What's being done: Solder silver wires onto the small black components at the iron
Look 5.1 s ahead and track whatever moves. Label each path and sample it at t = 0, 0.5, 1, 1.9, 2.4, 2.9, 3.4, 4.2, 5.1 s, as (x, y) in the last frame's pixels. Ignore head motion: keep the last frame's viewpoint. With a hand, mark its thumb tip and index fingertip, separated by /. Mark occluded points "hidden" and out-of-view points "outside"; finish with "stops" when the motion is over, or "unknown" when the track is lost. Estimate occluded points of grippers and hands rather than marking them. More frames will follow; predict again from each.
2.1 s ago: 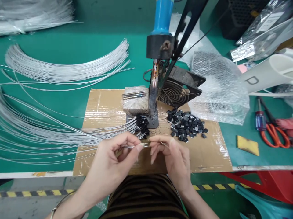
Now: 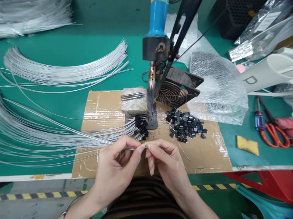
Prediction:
pair of long silver wires: (73, 131) (73, 131) (73, 131) (75, 131) (75, 131) (76, 130) (79, 131) (77, 131) (77, 133)
thin solder wire: (173, 158) (173, 157) (172, 154) (176, 158) (176, 157) (174, 158) (212, 162) (214, 161) (183, 161)
small black component: hidden hidden hidden hidden hidden hidden (186, 140) (190, 140) (155, 151)
left hand: (140, 147)/(140, 153) (141, 147)/(141, 153) (141, 144)/(141, 149) (142, 149)/(144, 152) (142, 149)/(144, 151) (142, 149)/(144, 149) (141, 143)/(141, 143) (140, 145)/(141, 146) (141, 144)/(141, 147)
right hand: (150, 146)/(146, 149) (150, 145)/(148, 150) (154, 143)/(148, 141) (150, 147)/(149, 151) (151, 146)/(149, 151) (152, 146)/(149, 148) (190, 140)/(188, 136) (191, 143)/(192, 142) (155, 147)/(156, 149)

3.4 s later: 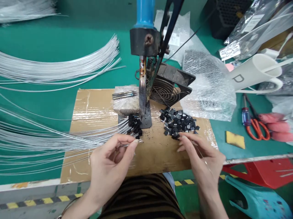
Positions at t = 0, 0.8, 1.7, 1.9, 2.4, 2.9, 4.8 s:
pair of long silver wires: (64, 134) (62, 134) (62, 136) (62, 137) (63, 137) (64, 138) (68, 123)
thin solder wire: (203, 158) (205, 157) (176, 159) (174, 158) (173, 157) (173, 158) hidden
small black component: (179, 137) (182, 138) (149, 150) (148, 150) (147, 150) (144, 147) (142, 128)
left hand: (134, 143)/(134, 143) (133, 145)/(135, 146) (133, 144)/(134, 147) (134, 144)/(135, 147) (135, 144)/(135, 148) (140, 148)/(140, 153) (137, 130)/(137, 133)
right hand: (183, 138)/(181, 134) (183, 140)/(185, 139) (148, 146)/(149, 148) (146, 147)/(148, 150) (146, 144)/(146, 148) (145, 142)/(145, 145) unknown

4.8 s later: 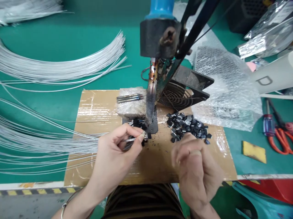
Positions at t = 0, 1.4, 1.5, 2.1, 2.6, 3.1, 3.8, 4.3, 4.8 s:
pair of long silver wires: (70, 130) (70, 125) (69, 125) (67, 123) (65, 124) (64, 123) (63, 123) stops
small black component: (148, 136) (148, 128) stops
left hand: (143, 137)/(143, 140) (143, 129)/(143, 132) (143, 129)/(143, 131) (144, 128)/(144, 131) (143, 128)/(143, 131) (143, 129)/(143, 131) stops

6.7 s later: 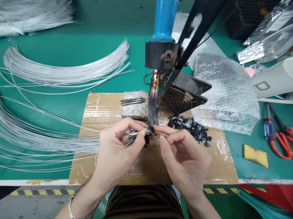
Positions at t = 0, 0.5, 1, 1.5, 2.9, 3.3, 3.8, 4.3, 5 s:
pair of long silver wires: (72, 123) (73, 124) (71, 124) (71, 124) (70, 124) (71, 125) (71, 130) (69, 133) hidden
thin solder wire: (178, 162) (177, 162) (176, 162) (176, 162) (175, 162) (175, 162) (188, 147) (194, 150) (205, 152)
small black component: (151, 131) (151, 130) (151, 131) (151, 131) (151, 132) (151, 132) (148, 136) (144, 139) hidden
left hand: (146, 132)/(147, 135) (145, 131)/(146, 134) (146, 131)/(148, 135) (146, 131)/(148, 134) (146, 132)/(147, 136) (156, 127)/(150, 126) (142, 137)/(143, 140) (138, 140)/(139, 144) (116, 131)/(116, 121)
right hand: (160, 141)/(165, 149) (159, 141)/(163, 148) (159, 141)/(163, 149) (159, 141)/(162, 147) (158, 142)/(160, 146) (160, 141)/(162, 147) (191, 138)/(172, 138) (203, 139)/(172, 137) (212, 145)/(187, 144)

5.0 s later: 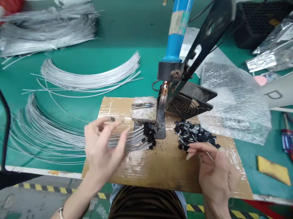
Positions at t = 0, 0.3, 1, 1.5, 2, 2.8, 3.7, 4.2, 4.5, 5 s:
thin solder wire: (212, 158) (211, 157) (210, 154) (210, 153) (182, 180) (178, 174) (186, 159) (180, 170) (179, 167) (181, 167)
pair of long silver wires: hidden hidden (90, 90) (81, 92) (83, 128) (81, 128) (87, 128) (90, 128) stops
left hand: (127, 131)/(127, 122) (110, 113)/(113, 111) (125, 79)/(125, 83) (113, 79)/(115, 83) (131, 158)/(124, 166) (139, 161)/(141, 159) (149, 151)/(146, 160) stops
right hand: (220, 151)/(194, 148) (218, 151)/(196, 149) (214, 147)/(194, 148) (212, 147)/(193, 147) (157, 163)/(155, 167) (154, 164)/(156, 174) (193, 149)/(167, 151) (158, 151)/(151, 150) (157, 152)/(152, 151) (156, 153)/(154, 152)

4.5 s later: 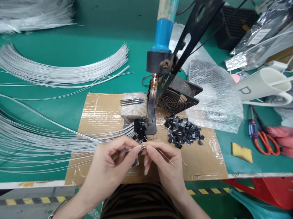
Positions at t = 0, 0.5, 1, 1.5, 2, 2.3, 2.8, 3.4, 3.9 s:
thin solder wire: (169, 161) (171, 161) (173, 159) (173, 160) (172, 159) (172, 159) (173, 161) (173, 159) (175, 158)
right hand: (147, 149)/(142, 148) (147, 150)/(144, 149) (149, 150)/(147, 155) (151, 148)/(146, 153) (151, 146)/(148, 149) (152, 145)/(147, 147) (150, 149)/(146, 149) (151, 149)/(148, 151) (152, 148)/(149, 151)

